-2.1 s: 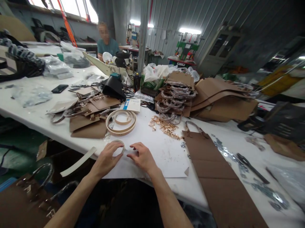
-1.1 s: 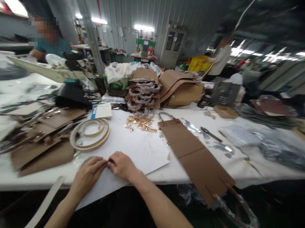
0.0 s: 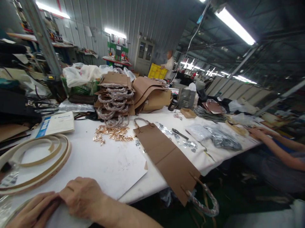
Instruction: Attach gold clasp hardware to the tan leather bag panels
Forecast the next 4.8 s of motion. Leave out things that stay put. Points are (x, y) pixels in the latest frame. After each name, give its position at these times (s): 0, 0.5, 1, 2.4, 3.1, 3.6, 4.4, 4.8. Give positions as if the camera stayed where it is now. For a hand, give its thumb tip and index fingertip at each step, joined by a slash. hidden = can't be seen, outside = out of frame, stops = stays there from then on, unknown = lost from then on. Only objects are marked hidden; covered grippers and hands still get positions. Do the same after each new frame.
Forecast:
small tape roll: (31, 210) (32, 216) (28, 222) stops
gold clasp: hidden hidden (102, 140) outside outside (114, 208) (114, 212) (117, 210)
small piece of clear tape: hidden (99, 190) (121, 175) outside outside (121, 206) (115, 211) (116, 213)
right hand: (64, 199)/(65, 196) (98, 191)/(97, 192) (118, 175)/(121, 171) outside/(114, 183) outside/(120, 188) (122, 207)/(122, 207) (116, 218)/(116, 213) (117, 216)/(117, 213)

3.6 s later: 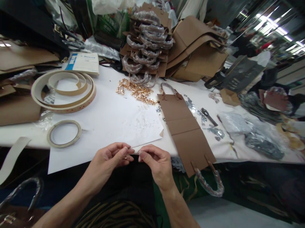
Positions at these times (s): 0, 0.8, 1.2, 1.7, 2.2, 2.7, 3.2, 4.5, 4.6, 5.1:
gold clasp: (130, 152) (129, 154) (131, 154) (132, 159) (139, 161) (141, 154) (133, 155) hidden hidden (189, 145)
small piece of clear tape: (136, 153) (130, 154) (131, 156) (132, 159) hidden hidden hidden hidden hidden hidden
left hand: (130, 148)/(131, 149) (132, 147)/(135, 154) (133, 149)/(136, 154) (134, 151)/(135, 167) (132, 151)/(142, 162) (138, 167)/(137, 149) (133, 160)/(133, 153) unknown
right hand: (137, 154)/(137, 154) (130, 159)/(131, 156) (131, 158)/(131, 157) (135, 164)/(133, 155) (144, 158)/(141, 157) (143, 158)/(141, 153) (140, 161)/(139, 156) (171, 173)/(152, 169) unknown

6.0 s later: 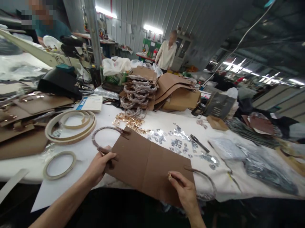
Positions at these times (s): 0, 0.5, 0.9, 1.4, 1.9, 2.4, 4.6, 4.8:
tan leather bag panel with handles: (150, 167) (147, 172) (146, 171) (146, 170) (146, 169) (145, 168) (141, 173) (141, 173)
gold clasp: (170, 177) (118, 161) (116, 162) (115, 160) (114, 161) (114, 162) (112, 163) (112, 163)
left hand: (118, 152)/(114, 154) (107, 174)/(98, 180) (107, 174)/(99, 180) (108, 173)/(100, 180) (109, 173)/(101, 181) (110, 173)/(104, 180) (91, 163)/(90, 154) (108, 152)/(112, 145)
right hand: (169, 177)/(169, 173) (119, 158)/(120, 156) (118, 158)/(117, 157) (118, 160)/(115, 157) (120, 162)/(114, 159) (119, 161)/(113, 160) (136, 131)/(135, 130) (137, 132)/(135, 131)

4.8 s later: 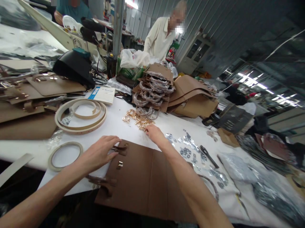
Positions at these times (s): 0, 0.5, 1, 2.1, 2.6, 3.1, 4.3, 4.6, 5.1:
tan leather bag panel with handles: (152, 182) (152, 182) (147, 179) (146, 177) (146, 178) (150, 168) (149, 174) stops
small gold strap fitting: hidden (150, 132) (133, 146) (128, 149) (127, 147) stops
small gold strap fitting: hidden hidden hidden hidden hidden hidden (126, 158) (123, 171) (119, 176)
left hand: (118, 150)/(122, 143) (128, 140)/(121, 144) (132, 137)/(122, 143) (132, 138)/(126, 142) (125, 145)/(128, 142) (125, 137)/(126, 139) (113, 186)/(105, 177) (114, 187)/(111, 191) (110, 190)/(113, 187)
right hand: (147, 133)/(145, 131) (149, 134)/(148, 132) (135, 146)/(133, 145) (127, 151)/(126, 145) (129, 147)/(125, 148) (143, 134)/(141, 131) (130, 161)/(126, 158) (125, 173)/(122, 167) (121, 178)/(120, 175)

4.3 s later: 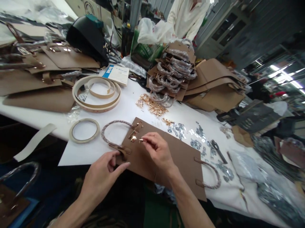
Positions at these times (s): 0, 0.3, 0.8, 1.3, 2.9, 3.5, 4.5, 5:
tan leather bag panel with handles: (161, 158) (163, 158) (161, 158) (160, 158) outside (168, 172) (164, 162) (169, 168)
small gold strap fitting: (141, 141) (137, 152) (133, 156) (127, 157) hidden hidden hidden hidden
left hand: (127, 163)/(119, 155) (129, 164)/(125, 167) (125, 166)/(127, 164) (125, 169)/(125, 163) (144, 189)/(175, 190) (146, 130)/(147, 126) (149, 128)/(147, 128) (151, 125)/(148, 129)
right hand: (145, 143)/(141, 140) (139, 153)/(136, 148) (135, 157)/(134, 155) (131, 159)/(129, 155) outside/(267, 201) (188, 161)/(180, 156) (179, 158)/(175, 151) (190, 131)/(188, 127)

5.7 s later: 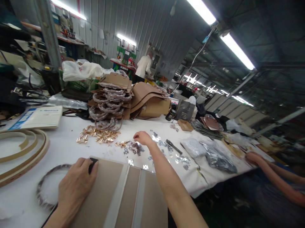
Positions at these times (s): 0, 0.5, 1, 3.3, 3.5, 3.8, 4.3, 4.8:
tan leather bag panel with handles: (128, 199) hidden hidden hidden (126, 207) (124, 215) (114, 223) outside
silver backing plate: hidden hidden (150, 148) (99, 161) stops
silver backing plate: hidden hidden hidden hidden (156, 159) (156, 159) (119, 171) (63, 206)
right hand: (136, 140)/(134, 139) (150, 147)/(146, 144) (151, 150)/(151, 149) (158, 154)/(158, 154) (156, 159)/(156, 158) (156, 159)/(156, 160) (118, 172)/(120, 168) (59, 209)/(66, 204)

